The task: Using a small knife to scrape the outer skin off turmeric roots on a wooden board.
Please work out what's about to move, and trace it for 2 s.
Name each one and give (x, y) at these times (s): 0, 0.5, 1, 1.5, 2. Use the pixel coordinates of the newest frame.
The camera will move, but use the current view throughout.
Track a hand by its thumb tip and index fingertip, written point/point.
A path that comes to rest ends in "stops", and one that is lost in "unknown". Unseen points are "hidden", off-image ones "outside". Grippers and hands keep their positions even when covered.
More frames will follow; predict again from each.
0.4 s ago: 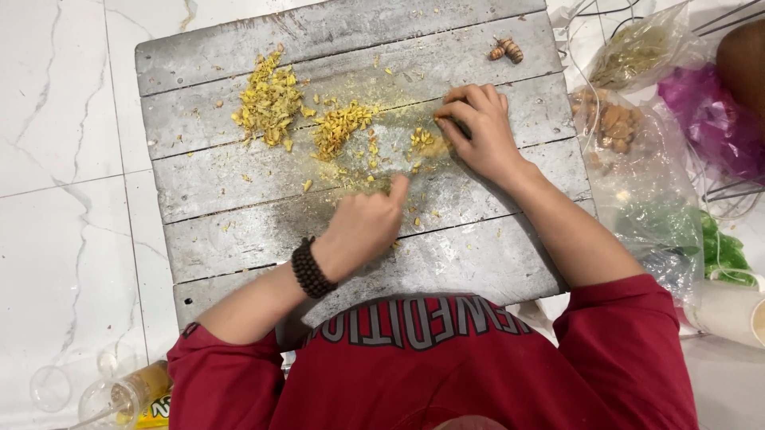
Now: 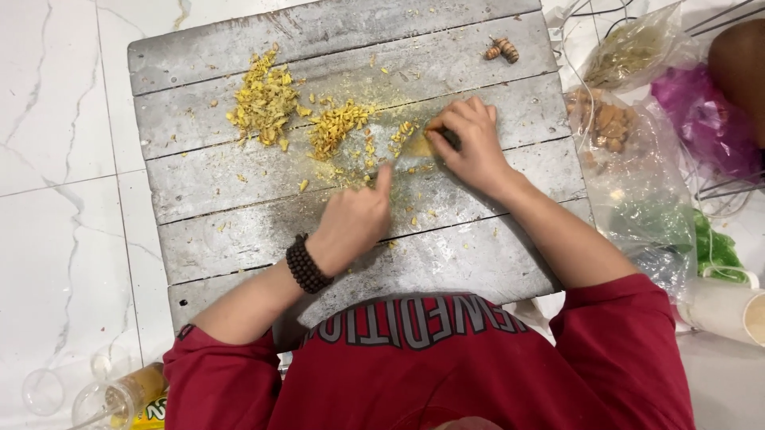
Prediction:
small knife: (402, 148) (417, 140) stops
left hand: (372, 192)/(388, 160) (382, 193)/(409, 150) (383, 192)/(409, 149) (385, 192)/(413, 151) (381, 188)/(410, 144)

